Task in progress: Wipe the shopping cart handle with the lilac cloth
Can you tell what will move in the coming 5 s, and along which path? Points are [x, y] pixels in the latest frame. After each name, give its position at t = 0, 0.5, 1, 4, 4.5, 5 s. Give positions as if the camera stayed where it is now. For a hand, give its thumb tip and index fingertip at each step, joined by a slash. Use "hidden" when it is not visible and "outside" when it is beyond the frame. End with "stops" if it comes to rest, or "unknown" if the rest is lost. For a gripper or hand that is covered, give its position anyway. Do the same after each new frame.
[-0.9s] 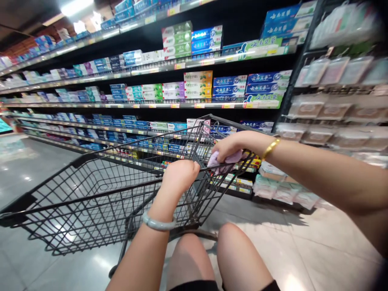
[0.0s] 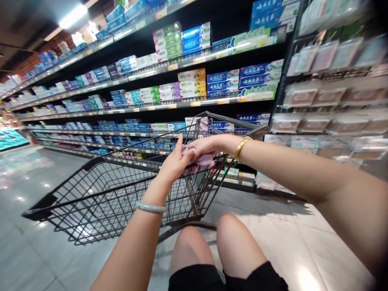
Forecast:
lilac cloth: [199, 161] [194, 162] [188, 164] [175, 185] [156, 193] [148, 195]
black wire shopping cart: [145, 182] [150, 181] [159, 179] [174, 185] [170, 184] [167, 182]
left hand: [194, 150]/[182, 135] [202, 163]/[198, 161] [194, 164]/[189, 161] [180, 182]/[180, 183] [169, 191]/[170, 194] [160, 187]/[154, 189]
right hand: [190, 164]/[186, 165] [199, 147]/[201, 153] [197, 155]/[202, 162] [194, 164]/[198, 166] [195, 163]/[200, 166] [154, 181]/[162, 181]

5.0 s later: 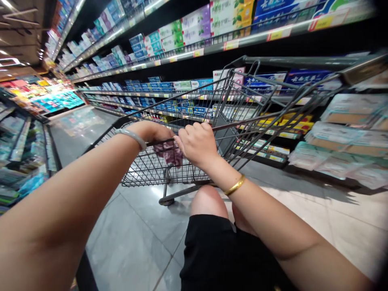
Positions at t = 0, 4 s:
lilac cloth: [169, 152] [127, 174]
black wire shopping cart: [188, 141] [179, 145]
left hand: [180, 146]/[175, 147] [130, 168]/[137, 168]
right hand: [174, 137]/[182, 139] [154, 153]/[168, 152]

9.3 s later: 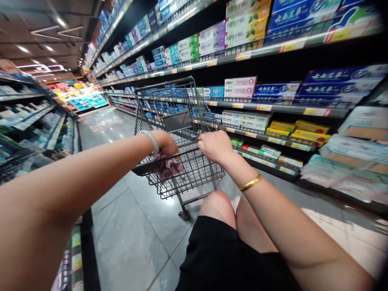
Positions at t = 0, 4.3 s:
lilac cloth: [169, 167] [221, 143]
black wire shopping cart: [177, 141] [193, 140]
left hand: [175, 161]/[178, 157] [224, 140]/[229, 141]
right hand: [201, 141]/[203, 144] [239, 130]/[237, 139]

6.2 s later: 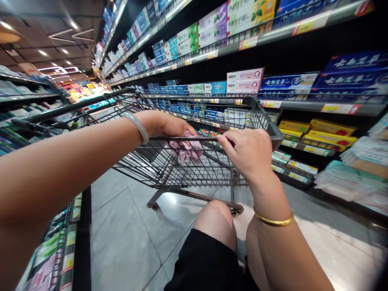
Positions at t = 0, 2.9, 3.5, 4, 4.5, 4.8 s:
lilac cloth: [187, 148] [134, 151] [119, 160] [137, 155] [124, 169] [120, 166]
black wire shopping cart: [182, 145] [175, 150] [174, 150] [174, 154] [175, 151] [172, 152]
left hand: [192, 146]/[195, 145] [133, 122]/[120, 126] [131, 125]/[120, 125] [135, 141]/[134, 139] [130, 182]/[133, 179] [129, 176]/[128, 168]
right hand: [219, 137]/[224, 143] [177, 159]/[175, 137] [180, 147]/[180, 135] [186, 147]/[185, 136] [190, 150]/[185, 135] [190, 151]/[185, 134]

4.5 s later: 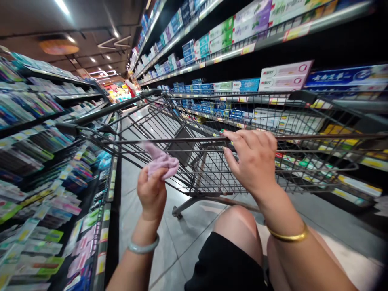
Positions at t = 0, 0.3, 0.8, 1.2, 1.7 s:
lilac cloth: [161, 162] [158, 159] [177, 171] [222, 180] [228, 168]
black wire shopping cart: [212, 150] [209, 150] [203, 149] [207, 145] [222, 142]
left hand: [165, 175]/[168, 173] [165, 169]/[166, 162] [182, 179]/[182, 172] [216, 186]/[222, 178] [231, 177]/[238, 169]
right hand: [228, 149]/[225, 134] [228, 151]/[225, 133] [244, 146]/[248, 127] [247, 146]/[249, 125] [249, 145]/[250, 124]

